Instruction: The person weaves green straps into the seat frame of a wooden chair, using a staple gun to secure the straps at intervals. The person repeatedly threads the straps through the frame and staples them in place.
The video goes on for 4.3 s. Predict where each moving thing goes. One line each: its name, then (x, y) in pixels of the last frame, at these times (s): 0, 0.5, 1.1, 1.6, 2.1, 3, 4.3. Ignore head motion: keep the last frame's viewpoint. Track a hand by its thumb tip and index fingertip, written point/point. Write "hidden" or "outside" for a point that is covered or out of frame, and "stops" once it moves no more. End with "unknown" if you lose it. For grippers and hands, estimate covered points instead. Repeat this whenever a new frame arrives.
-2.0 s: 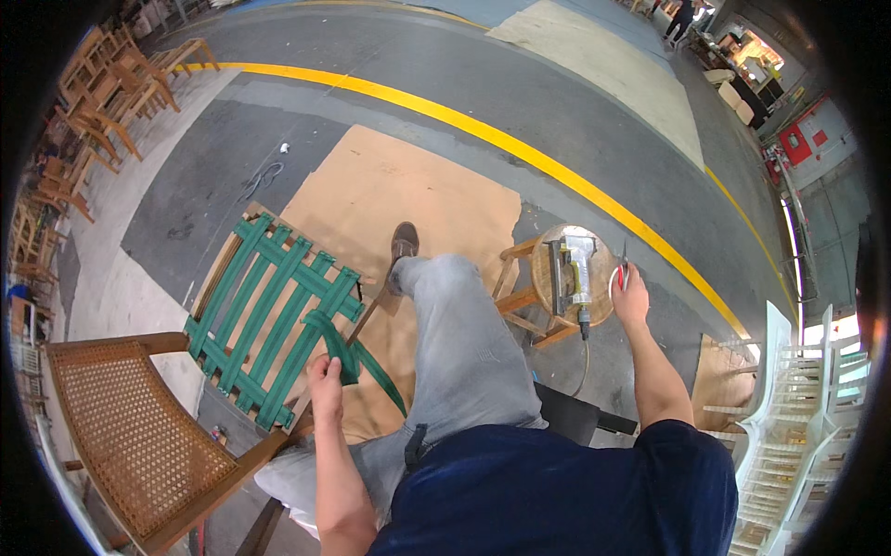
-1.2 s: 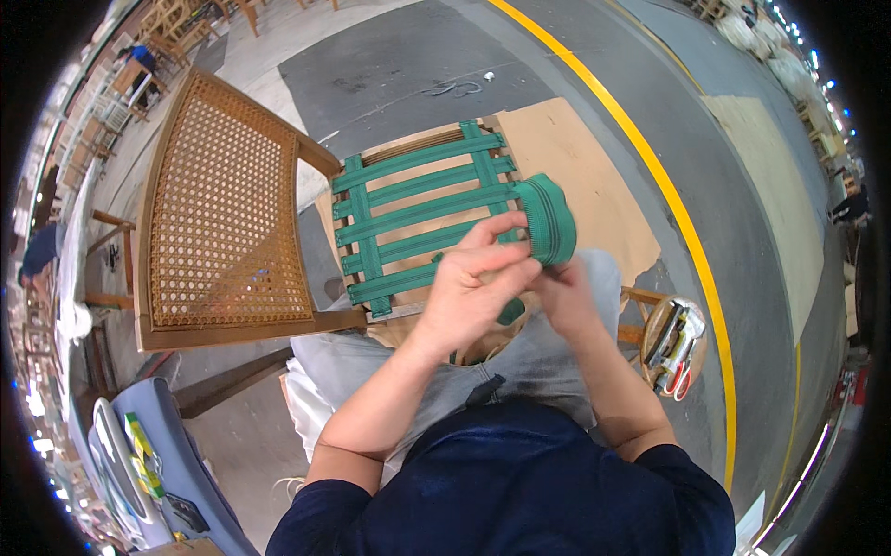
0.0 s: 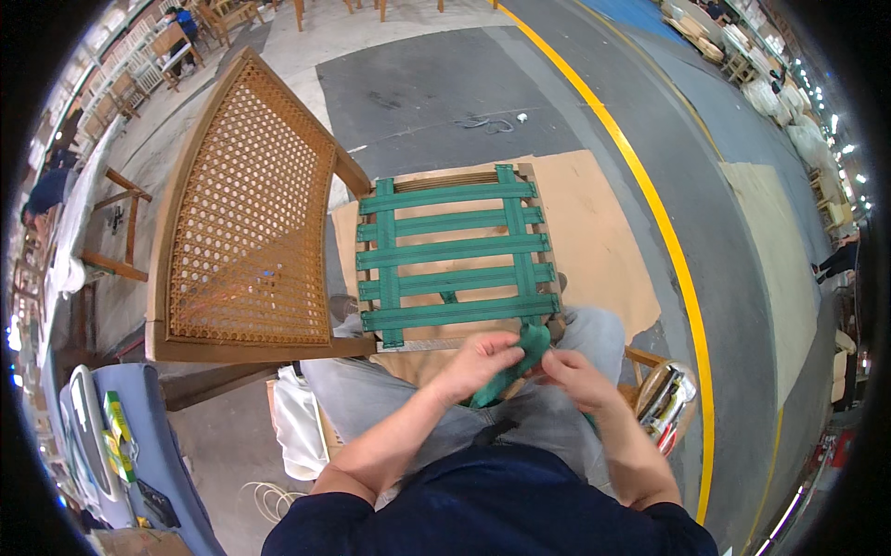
green webbing strap: (521, 356) (598, 301) (463, 370) (441, 331) (456, 357) (461, 318) (459, 281)
left hand: (521, 353)/(531, 351) (484, 392)/(483, 385) (457, 331)/(471, 332) (435, 308)/(448, 311) (453, 338)/(463, 343) (444, 344)/(443, 335) (443, 223)/(450, 221)
right hand: (540, 357)/(527, 366) (693, 192)/(665, 185) (456, 401)/(449, 406) (450, 374)/(449, 376) (491, 349)/(484, 346) (466, 286)/(467, 280) (463, 221)/(464, 220)

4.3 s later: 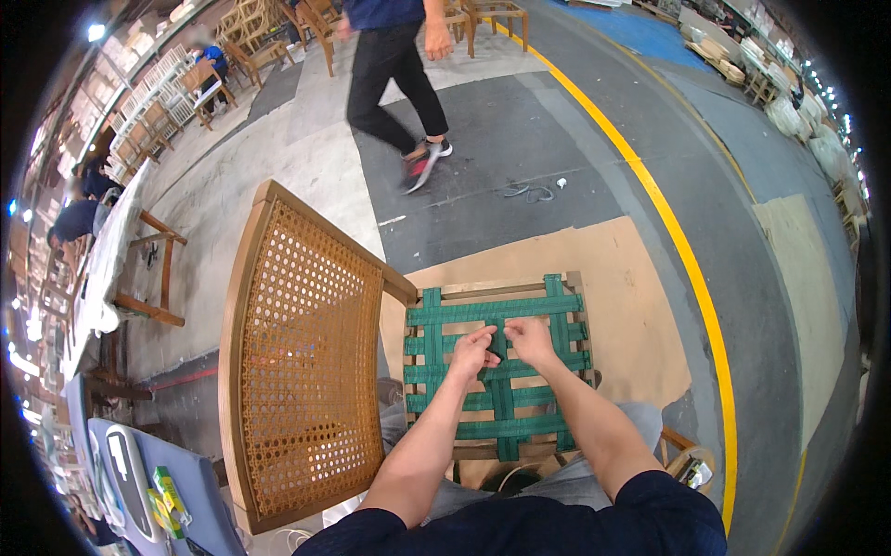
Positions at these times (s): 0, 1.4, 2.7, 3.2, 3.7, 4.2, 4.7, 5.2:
pneumatic staple gun: (695, 474) (695, 474) (695, 474) (695, 474) (683, 488) (681, 413) (525, 301) (521, 303)
left hand: (488, 334)/(495, 328) (488, 296)/(489, 303) (499, 314)/(491, 288) stops
right hand: (508, 330)/(508, 326) (499, 305)/(500, 296) (498, 283)/(499, 282) (705, 411)/(706, 413) (682, 489)/(700, 480) (683, 394)/(691, 380) (507, 276)/(514, 286) (499, 282)/(507, 290)

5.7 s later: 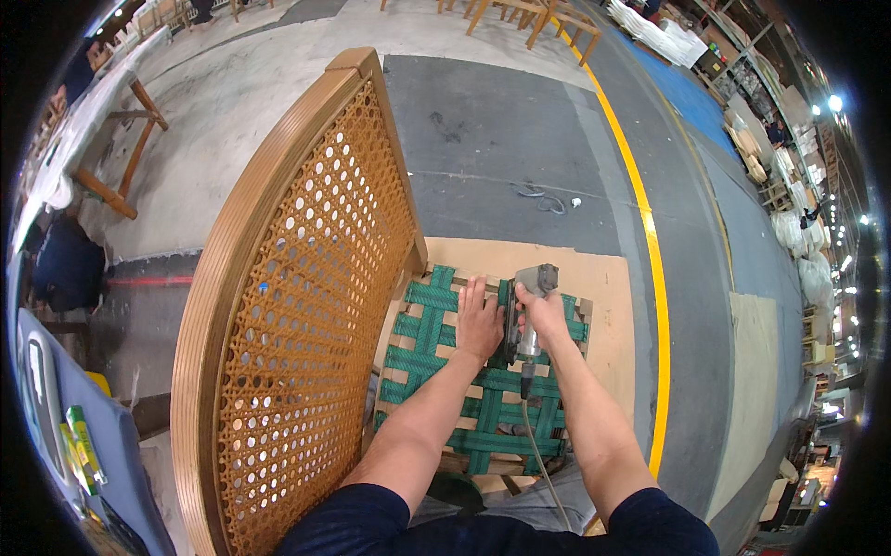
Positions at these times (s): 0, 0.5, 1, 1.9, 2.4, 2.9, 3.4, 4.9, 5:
pneumatic staple gun: (526, 314) (521, 315) (526, 318) (566, 412) (565, 495) (580, 495) (613, 446) (599, 444) (596, 447)
green webbing strap: (491, 396) (493, 397) (493, 398) (484, 360) stops
strip of staples: hidden hidden hidden hidden hidden hidden hidden (103, 485) (116, 514)
left hand: (502, 307)/(497, 297) (496, 309)/(496, 297) (494, 309)/(496, 297) (518, 393)/(537, 401) (542, 506)/(553, 487) (549, 546)/(554, 493) (467, 541)/(465, 507) (124, 508)/(122, 507) (148, 542)/(141, 535)
right hand: (518, 284)/(520, 293) (512, 286)/(515, 294) (516, 291)/(520, 300) (580, 364)/(561, 373) (595, 423)/(538, 436) (611, 426)/(564, 442) (656, 387)/(624, 378) (645, 380)/(609, 384) (642, 379)/(608, 386)

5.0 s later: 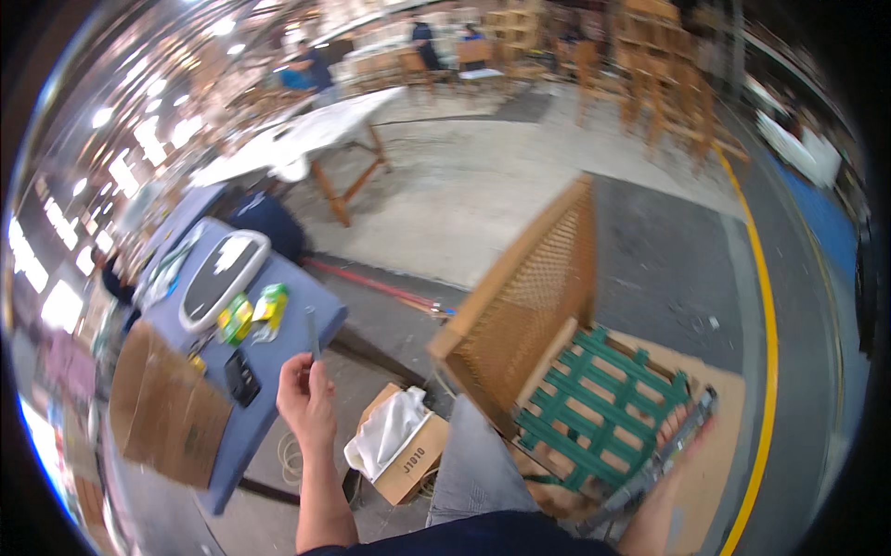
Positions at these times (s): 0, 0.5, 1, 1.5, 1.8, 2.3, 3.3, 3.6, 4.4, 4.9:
pneumatic staple gun: (674, 445) (673, 451) (676, 458) (676, 461) (681, 460) (659, 449) outside hidden hidden hidden
green webbing strap: (599, 409) (599, 409) (599, 409) (599, 409) (599, 409) (599, 409) (599, 424) (613, 421) (618, 421) (620, 414)
strip of staples: (313, 334) (655, 443) (682, 457) (700, 449) hidden hidden hidden hidden hidden hidden
left hand: (319, 365)/(316, 360) (631, 457)/(632, 444) (660, 480)/(674, 461) (675, 482)/(686, 466) (634, 500)/(640, 467) (645, 480)/(644, 463) (567, 461)/(554, 478) (570, 445)/(565, 460) (575, 435)/(578, 447) (585, 439)/(582, 449)
right hand: (717, 414)/(692, 413) (721, 435)/(686, 426) (718, 448)/(687, 431) (719, 451)/(689, 440) (726, 446)/(695, 438) (688, 442)/(665, 432) outside outside outside (696, 547)/(701, 542)

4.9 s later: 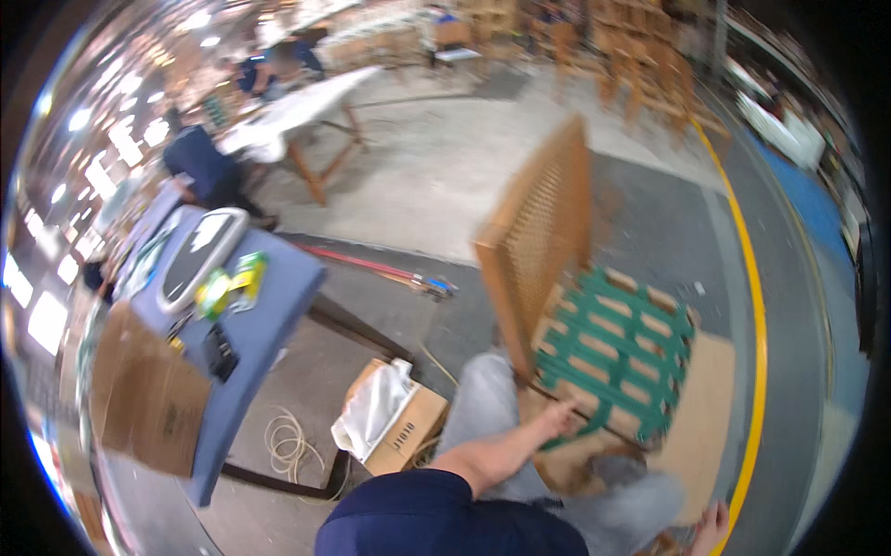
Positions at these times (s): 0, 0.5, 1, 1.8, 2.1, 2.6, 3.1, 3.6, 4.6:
pneumatic staple gun: hidden outside outside outside outside outside outside outside (609, 446)
green webbing strap: (618, 370) (619, 363) (610, 367) (592, 388) (581, 397) (583, 393) (584, 367) (601, 365) (619, 369)
left hand: (586, 395)/(584, 407) (600, 433)/(595, 437) (563, 486)/(548, 478) (563, 422)/(575, 428) (581, 411)/(592, 417) (573, 414)/(582, 420) (584, 388)/(590, 393) (580, 397)/(585, 399) (598, 400)/(603, 402)
right hand: (714, 503)/(718, 498) (668, 486)/(669, 480) (564, 424)/(566, 429) (545, 438)/(550, 447) (557, 435)/(561, 444) (555, 436)/(561, 442) (662, 506)/(668, 502) outside (600, 432)/(601, 434)

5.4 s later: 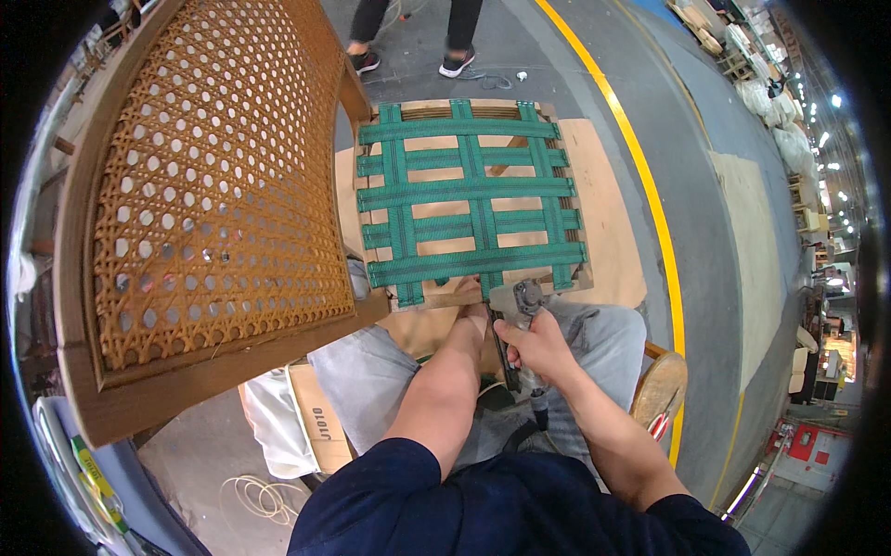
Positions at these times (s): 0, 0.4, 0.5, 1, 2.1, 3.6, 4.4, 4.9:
red and white scissors: (661, 420) (661, 420) (661, 420) (661, 420) (661, 420) (661, 420) (656, 458) (580, 372)
pneumatic staple gun: (519, 334) (583, 340) (597, 344) (577, 344) (527, 326) (697, 418) (685, 419) (685, 419)
green webbing strap: (480, 213) (475, 215) (474, 210) (480, 221) (481, 220) (480, 258) (494, 251) (500, 256)
left hand: (469, 272)/(481, 273) (489, 312)/(493, 317) (483, 318)/(488, 320) (479, 280)/(483, 294) (485, 249)/(492, 260) (464, 335)/(467, 333) (479, 325)/(491, 317) (478, 326)/(494, 316)
right hand: (500, 325)/(503, 326) (555, 318)/(556, 321) (566, 317)/(568, 317) (547, 312)/(546, 310) (506, 312)/(514, 315) (675, 391)/(663, 392) (651, 452)/(658, 449) (565, 370)/(574, 342)

